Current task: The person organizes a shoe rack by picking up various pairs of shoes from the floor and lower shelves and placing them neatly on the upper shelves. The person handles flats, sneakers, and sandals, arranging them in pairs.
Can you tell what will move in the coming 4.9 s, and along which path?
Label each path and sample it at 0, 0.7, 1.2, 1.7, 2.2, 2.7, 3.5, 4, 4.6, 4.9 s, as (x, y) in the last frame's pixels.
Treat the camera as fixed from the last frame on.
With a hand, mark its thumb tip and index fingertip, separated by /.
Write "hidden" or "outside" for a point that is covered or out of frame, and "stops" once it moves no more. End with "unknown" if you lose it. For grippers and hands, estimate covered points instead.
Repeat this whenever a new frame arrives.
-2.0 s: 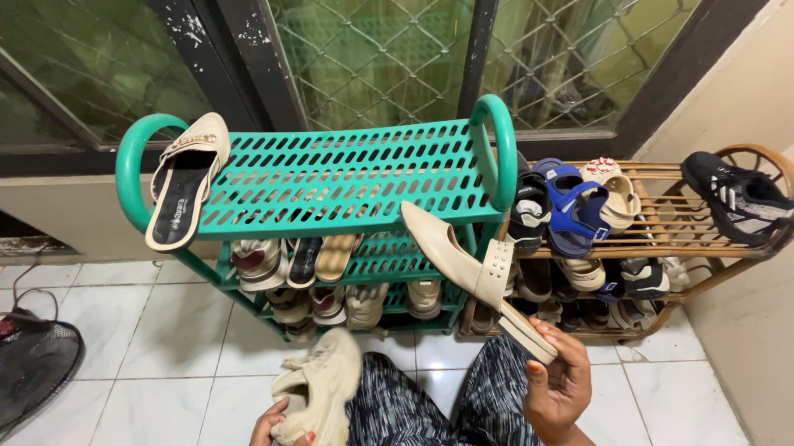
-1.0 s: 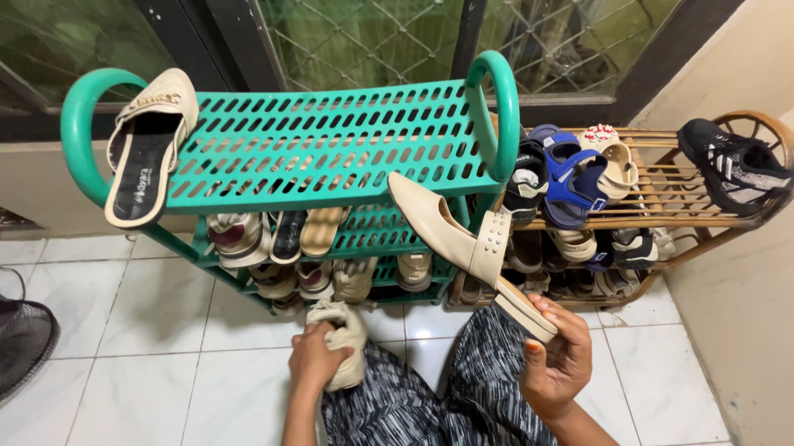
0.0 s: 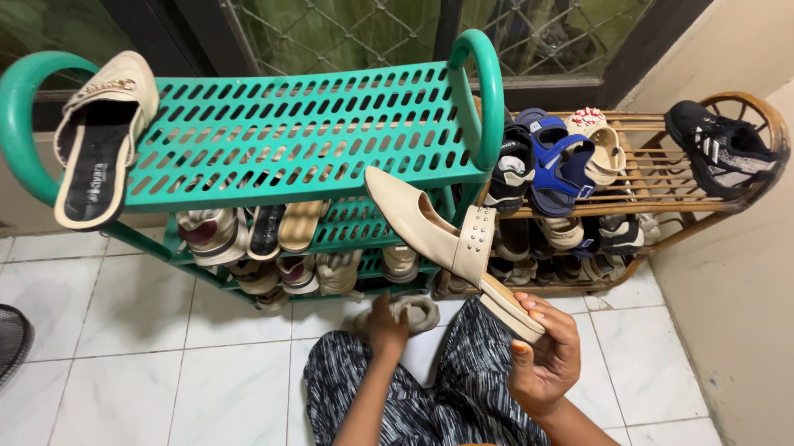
cream mule with studded strap: (450, 248) (451, 252) (453, 252) (471, 237) (435, 189) (432, 179) (440, 172) stops
cream mule with studded strap: (300, 222) (301, 222) (353, 235) (358, 243) (360, 253) (354, 270) (321, 226) (351, 208) (351, 201) (354, 193)
left hand: (403, 311)/(386, 293) (325, 239)/(291, 213) (374, 268)/(334, 239) (377, 279)/(343, 253) (378, 296)/(344, 271) (372, 325)/(340, 295) (337, 300)/(304, 262) (380, 289)/(341, 238) (370, 299)/(336, 246) (372, 277)/(340, 225)
right hand: (518, 343)/(536, 315) (515, 344)/(532, 316) (517, 342)/(535, 316) (521, 335)/(540, 317) (434, 282)/(454, 265) (468, 249)/(447, 224) (462, 234)/(442, 216) (462, 243)/(464, 204) (446, 258)/(460, 210) (454, 242)/(461, 206)

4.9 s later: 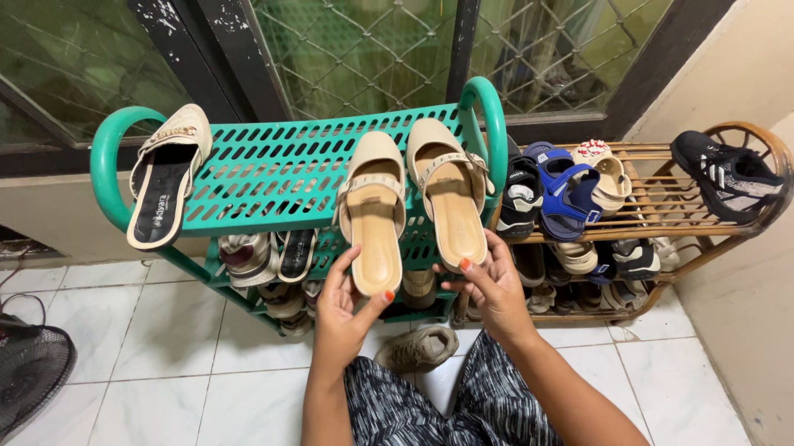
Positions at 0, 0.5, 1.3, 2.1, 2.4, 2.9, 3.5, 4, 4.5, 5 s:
cream mule with studded strap: (449, 195) (449, 188) (449, 183) (447, 165) (445, 158) stops
cream mule with studded strap: (373, 212) (381, 192) (382, 188) (377, 174) (380, 169) (385, 165) (383, 161) stops
left hand: (390, 293)/(361, 245) (407, 267)/(372, 224) (403, 262)/(386, 229) (398, 231)/(381, 209) (408, 226)/(383, 198) (412, 223)/(366, 191) (407, 225)/(364, 189) (410, 223)/(367, 188) (409, 230)/(372, 194) (408, 229)/(373, 194)
right hand: (467, 262)/(473, 229) (463, 258)/(471, 223) (457, 252)/(476, 209) (448, 231)/(452, 206) (441, 226)/(446, 199) (439, 225)/(466, 190) (440, 220)/(465, 186) (440, 219)/(459, 187) stops

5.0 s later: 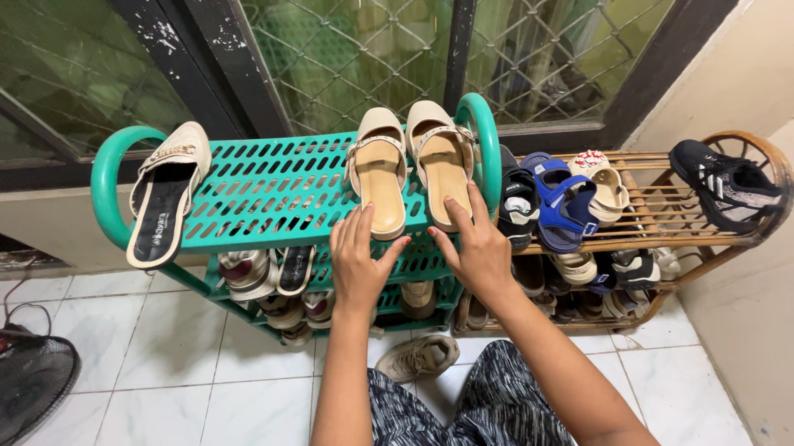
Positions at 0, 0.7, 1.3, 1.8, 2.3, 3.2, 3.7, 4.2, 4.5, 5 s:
pointed cream mule with black insole: (167, 192) (167, 192) (192, 204) (288, 196) (260, 204) (244, 193) stops
pointed cream mule with black insole: (295, 265) (295, 265) (295, 265) (295, 265) (295, 265) (302, 263) (327, 342) (282, 226) (300, 203) (313, 193)
left hand: (406, 239)/(371, 206) (203, 248)/(135, 249) (197, 259)/(189, 261) (304, 257)/(296, 254) (232, 263)/(237, 257) (300, 284)/(308, 286) (257, 373)/(275, 365) (250, 330)/(272, 321) (293, 275)/(311, 271) (290, 264)/(267, 263)
right hand: (433, 231)/(450, 198) (432, 233)/(451, 198) (431, 235)/(449, 200) (431, 237)/(450, 200) (431, 238)/(450, 200) (429, 237)/(449, 199) (431, 235)/(449, 197) (432, 235)/(449, 197) (432, 237)/(448, 196) (380, 270)/(398, 223)

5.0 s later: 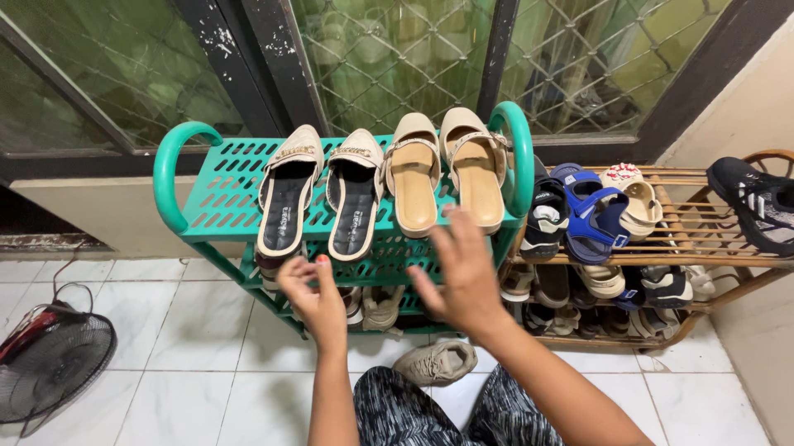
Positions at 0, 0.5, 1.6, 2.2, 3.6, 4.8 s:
left hand: (324, 260)/(302, 257) (313, 233)/(250, 215) (308, 238)/(251, 217) (311, 230)/(256, 206) (305, 242)/(268, 216) (305, 237)/(241, 207)
right hand: (413, 270)/(435, 225) (335, 263)/(374, 211) (336, 246)/(370, 205) (338, 244)/(370, 206) (338, 250)/(370, 204) (342, 265)/(358, 215)

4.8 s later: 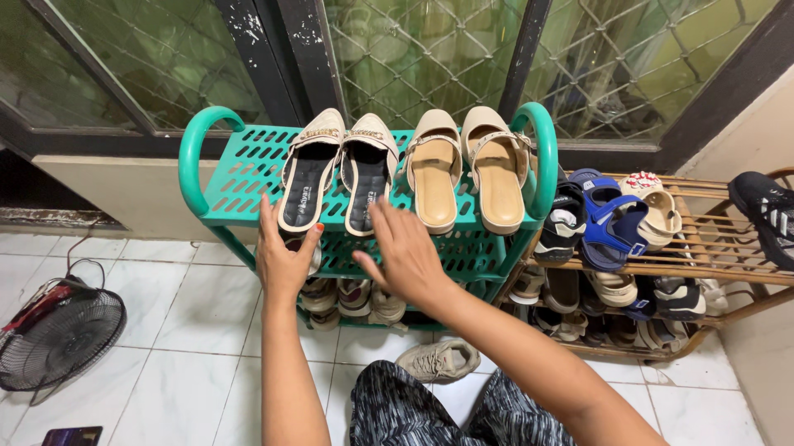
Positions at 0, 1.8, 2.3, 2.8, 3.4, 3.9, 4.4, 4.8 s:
right hand: (358, 256)/(376, 206) (455, 397)/(460, 383) (454, 373)/(459, 356) (399, 264)/(405, 234) (364, 238)/(382, 211) (366, 244)/(382, 211) (451, 331)/(455, 301) (451, 332)/(453, 297)

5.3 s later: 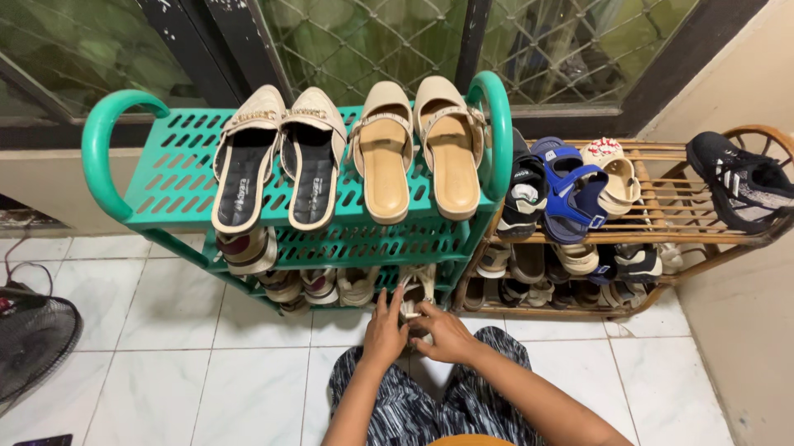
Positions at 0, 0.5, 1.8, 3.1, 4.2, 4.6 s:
cream lace-up ankle boot: (416, 291) (417, 300) (421, 344) (485, 321) (431, 260) (440, 258)
left hand: (406, 327)/(398, 284) (406, 323)/(405, 311) (435, 348)/(428, 345) (327, 337)/(325, 318) (385, 352)/(382, 332) (390, 348)/(388, 330)
right hand: (417, 341)/(412, 321) (438, 328)/(434, 322) (432, 356)/(435, 316) (524, 337)/(526, 304) (438, 268)/(452, 238) (440, 257)/(447, 236)

